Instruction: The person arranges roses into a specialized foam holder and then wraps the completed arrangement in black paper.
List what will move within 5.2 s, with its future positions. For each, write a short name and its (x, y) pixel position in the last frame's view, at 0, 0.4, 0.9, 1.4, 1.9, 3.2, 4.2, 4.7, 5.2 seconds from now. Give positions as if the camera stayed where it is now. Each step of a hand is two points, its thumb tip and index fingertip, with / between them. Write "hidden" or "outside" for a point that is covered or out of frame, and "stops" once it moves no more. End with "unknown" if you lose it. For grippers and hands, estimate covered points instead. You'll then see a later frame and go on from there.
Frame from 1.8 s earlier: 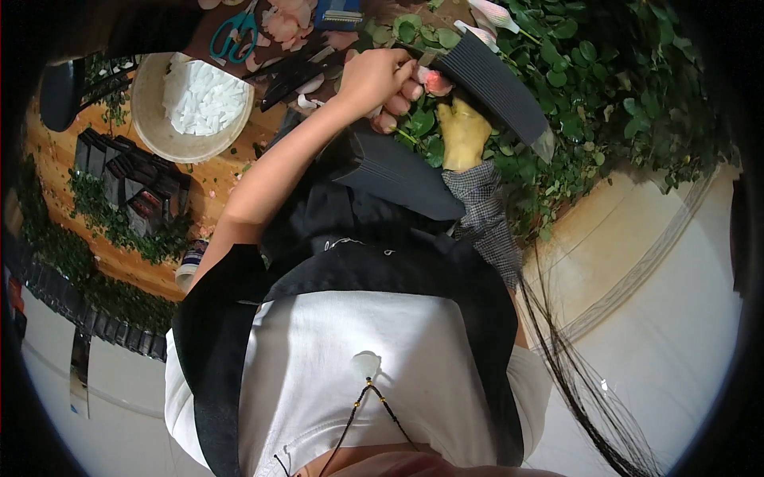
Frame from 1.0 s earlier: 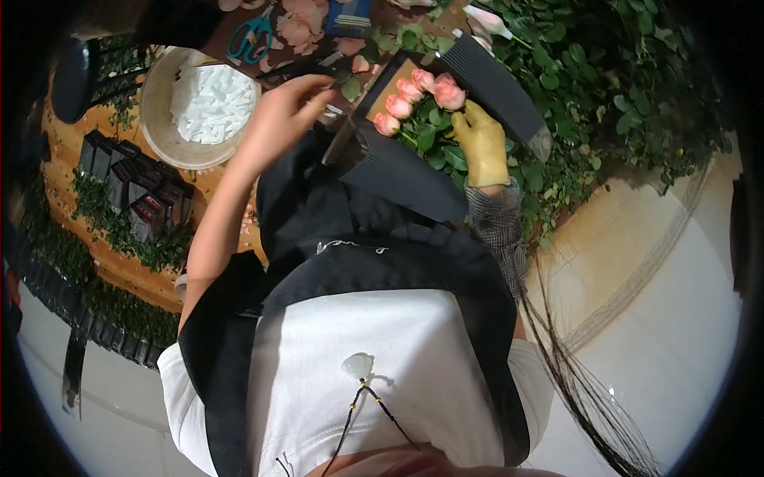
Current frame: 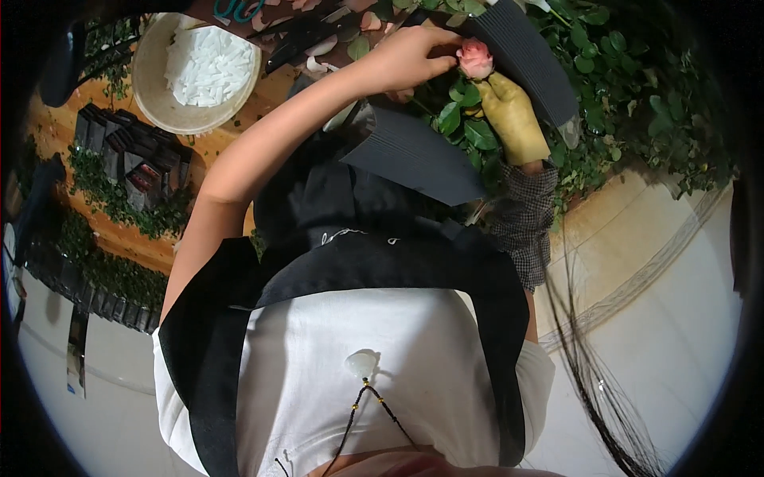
large pink rose: (475, 58) (478, 61) (455, 49) stops
pink rose: (427, 53) (427, 53) (427, 53) (435, 57) (440, 60) (439, 66) (437, 63) (426, 57) (426, 57)
pink rose petal: hidden hidden hidden hidden hidden hidden (421, 16) (376, 18) (376, 18)
left hand: (454, 59)/(461, 37) (457, 69)/(461, 48) (364, 49)/(366, 40) (415, 58)/(417, 35) (424, 68)/(423, 48) (424, 70)/(419, 59) (406, 29)/(396, 26) (377, 59)/(380, 50) (391, 76)/(414, 64)
right hand: (477, 84)/(474, 80) (480, 84)/(477, 80) (466, 90)/(480, 78) (438, 77)/(456, 82) (445, 76)/(453, 74) (448, 89)/(457, 91) (445, 85)/(459, 88) (438, 99)/(450, 85) (430, 100)/(434, 80)

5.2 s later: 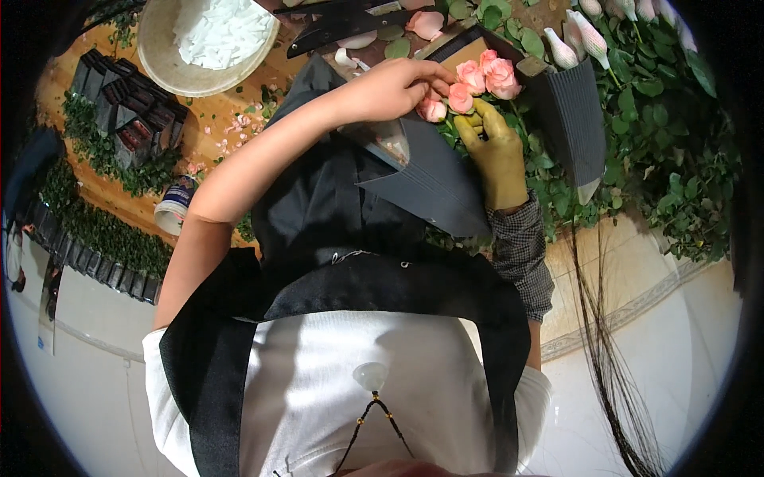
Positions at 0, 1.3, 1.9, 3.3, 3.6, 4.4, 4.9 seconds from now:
large pink rose: (503, 79) (503, 79) (503, 79) (503, 79) (480, 65) (487, 56) (497, 68)
pink rose: (460, 98) (427, 77) stops
left hand: (424, 87)/(452, 80) (409, 47)/(420, 43) (428, 60)/(433, 43) (446, 54)/(452, 30) (441, 68)/(459, 28) (456, 61)/(456, 26) (444, 59)/(450, 21)
right hand: (457, 120)/(466, 100) (426, 106)/(451, 98) (425, 102)/(449, 89) (462, 86)/(476, 70) (473, 90)/(484, 70) (456, 77)/(474, 68) (481, 92)/(493, 71)

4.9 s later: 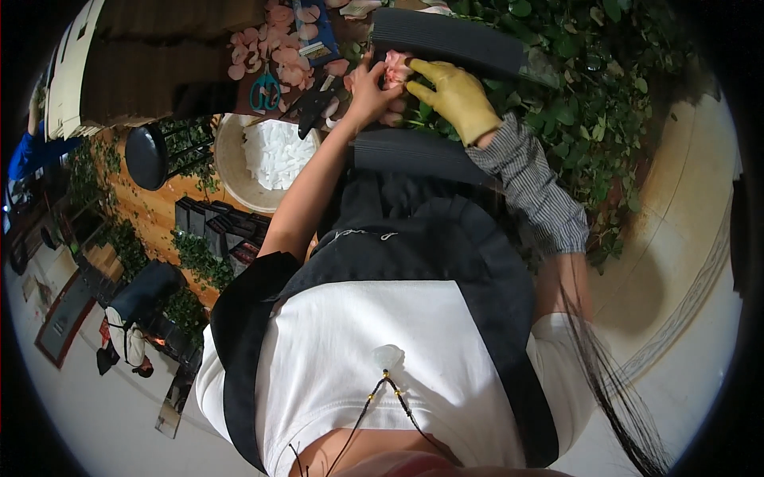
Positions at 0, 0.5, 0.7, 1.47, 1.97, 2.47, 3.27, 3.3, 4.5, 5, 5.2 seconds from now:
black corrugated paper sheet: hidden hidden hidden hidden hidden hidden hidden hidden outside (449, 17) (445, 49)
left hand: (403, 87)/(387, 62) (408, 87)/(391, 63) (380, 80)/(370, 65) (385, 118)/(394, 87) (412, 104)/(411, 106) (425, 104)/(419, 108) (423, 101)/(420, 110) (422, 99)/(420, 108) (392, 105)/(373, 107) (399, 86)/(390, 69) (441, 59)/(431, 41)
right hand: (413, 85)/(415, 67) (411, 85)/(409, 59) (412, 87)/(410, 59) (405, 93)/(401, 62) (412, 90)/(412, 70) outside unknown

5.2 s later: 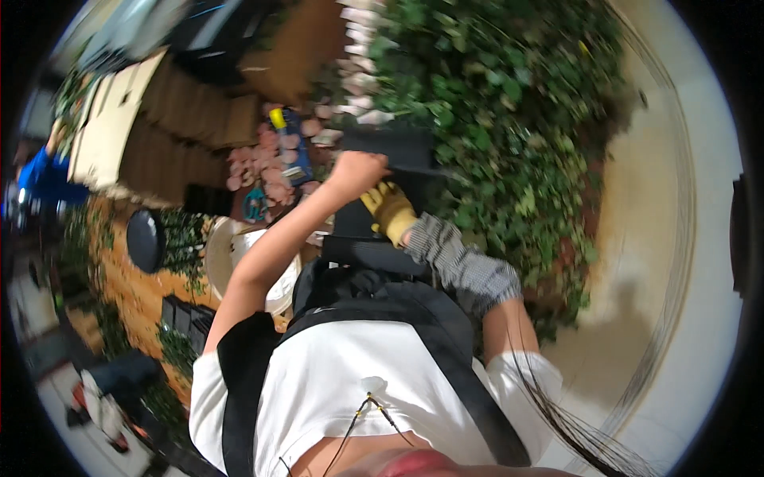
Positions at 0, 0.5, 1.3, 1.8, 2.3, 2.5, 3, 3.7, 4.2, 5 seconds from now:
black corrugated paper sheet: (382, 167) (376, 159) (377, 150) (389, 141) stops
small brown cardboard piece: hidden hidden (290, 208) (360, 207) (360, 204) (359, 202) (360, 202) (363, 195) stops
leafy rose with net sleeve: hidden hidden hidden hidden hidden hidden hidden (539, 132) (396, 228) (396, 225)
left hand: (386, 175)/(377, 161) (264, 113)/(254, 105) (282, 198)/(285, 197) (355, 212)/(336, 214) (355, 215)/(352, 210) (358, 217)/(350, 214) (364, 217)/(359, 213) (363, 188)/(359, 203) (350, 234)/(357, 213) (353, 229)/(349, 218)
right hand: (375, 225)/(362, 187) (378, 226)/(366, 184) (380, 227)/(366, 186) (375, 221)/(368, 189) (421, 184)/(406, 176) (482, 128)/(479, 110) (525, 135)/(526, 135) (575, 209)/(569, 197) (475, 204)/(477, 178) (513, 144)/(512, 145)

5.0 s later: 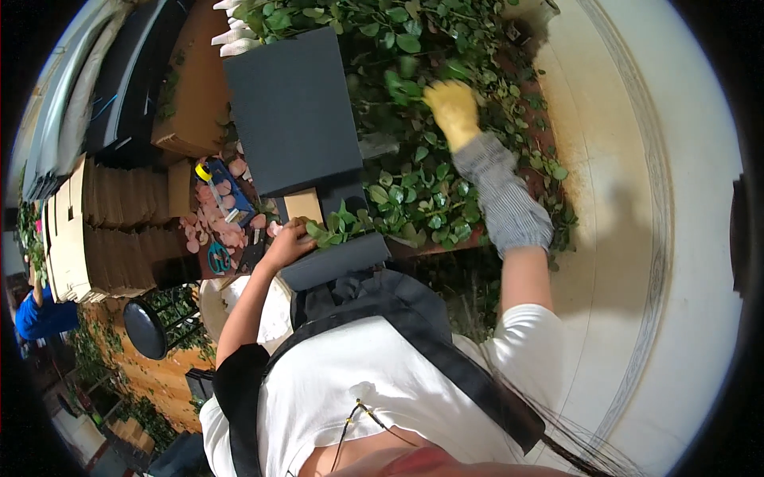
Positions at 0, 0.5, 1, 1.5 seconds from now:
leafy rose with net sleeve: (403, 83) (407, 57) (361, 209) (364, 218)
left hand: (313, 243)/(306, 235) (317, 238)/(312, 230) (320, 242)/(316, 233) (319, 237)/(315, 215)
right hand: (429, 100)/(429, 101) (456, 76)/(455, 69) (417, 202)/(413, 195) (411, 222)/(409, 212)

